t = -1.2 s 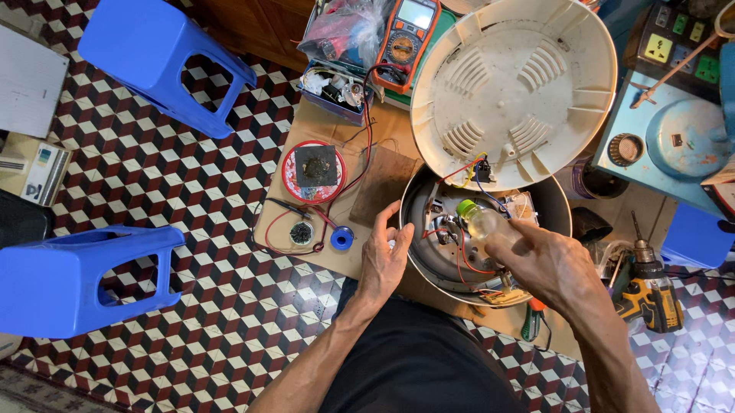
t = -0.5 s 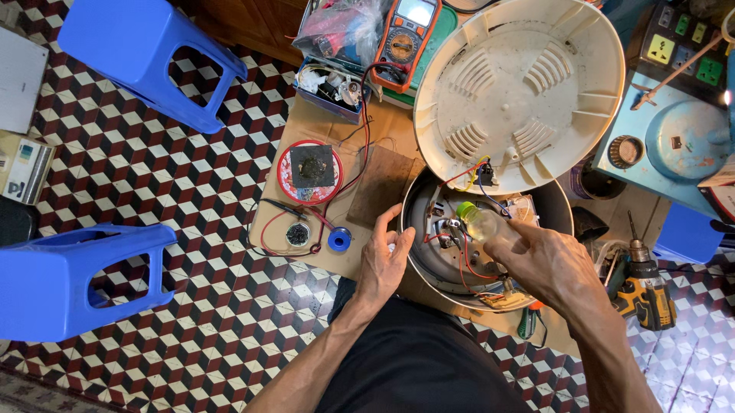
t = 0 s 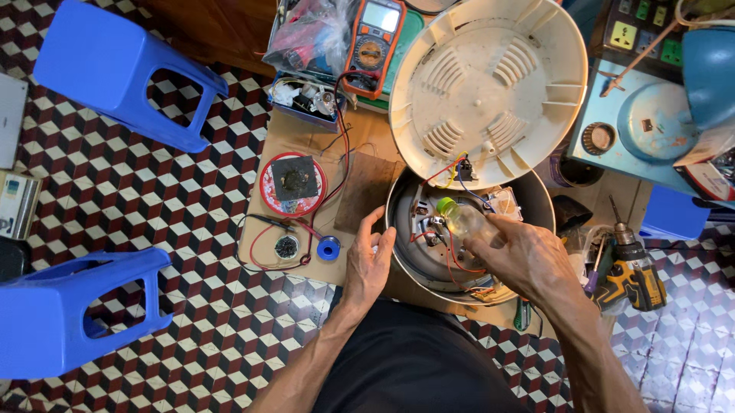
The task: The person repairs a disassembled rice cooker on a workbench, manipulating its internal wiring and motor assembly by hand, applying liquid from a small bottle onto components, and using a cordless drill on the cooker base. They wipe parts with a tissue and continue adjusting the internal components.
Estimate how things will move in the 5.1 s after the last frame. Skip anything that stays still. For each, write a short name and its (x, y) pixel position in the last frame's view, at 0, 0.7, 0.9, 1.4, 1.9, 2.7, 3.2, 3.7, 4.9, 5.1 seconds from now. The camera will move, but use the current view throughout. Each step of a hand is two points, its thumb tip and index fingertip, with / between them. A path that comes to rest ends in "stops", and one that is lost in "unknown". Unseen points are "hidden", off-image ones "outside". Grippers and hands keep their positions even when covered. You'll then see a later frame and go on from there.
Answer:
small clear bottle with green cap: (469, 224) (596, 276) (611, 263) (594, 233) (569, 217) (596, 215) (582, 223) outside (537, 175) (540, 179)
opened rice cooker with cream base cover: (470, 229) (460, 226) (457, 226) (450, 227) (459, 228) (456, 235) (458, 233) (446, 233) (451, 230) (451, 230)
small white tissue wad: (374, 249) (367, 249) hidden hidden hidden hidden hidden hidden (370, 331) (397, 304)
left hand: (391, 229)/(382, 210) (383, 226)/(373, 211) (377, 228)/(368, 217) (368, 229)/(360, 220) (375, 229)/(366, 221) (374, 235)/(365, 226) (376, 233)/(367, 224) (366, 235)/(354, 226) (369, 315)/(349, 302) (396, 291)/(384, 273)
right hand: (468, 242)/(485, 232) (577, 294)/(588, 269) (573, 275)/(579, 246) (555, 253)/(562, 228) (537, 243)/(554, 226) (544, 245)/(556, 230) (550, 251)/(558, 230) (661, 273)/(663, 239) (498, 176)/(512, 165) (521, 197)/(532, 187)

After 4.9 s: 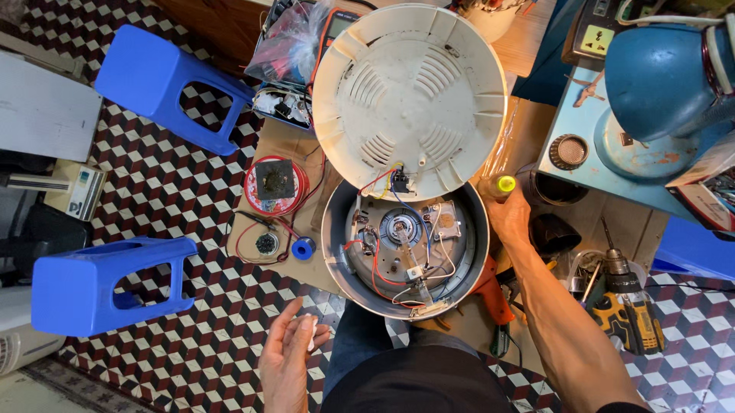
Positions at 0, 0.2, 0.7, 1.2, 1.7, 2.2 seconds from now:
opened rice cooker with cream base cover: (405, 241) (405, 241) (401, 254) (397, 268) (383, 269) (380, 270)
small white tissue wad: (311, 334) (333, 310) (306, 257) (304, 266) (294, 271) (291, 271)
left hand: (308, 318)/(299, 303) (330, 296)/(329, 278) (323, 239)/(335, 231) (324, 255)/(335, 248) (315, 257)/(327, 255) (311, 257)/(324, 256)
right hand: (483, 190)/(502, 179) (501, 213)/(518, 204) (473, 252)/(472, 247) (478, 272)/(469, 273) (459, 271)/(452, 275) (456, 272)/(450, 272)

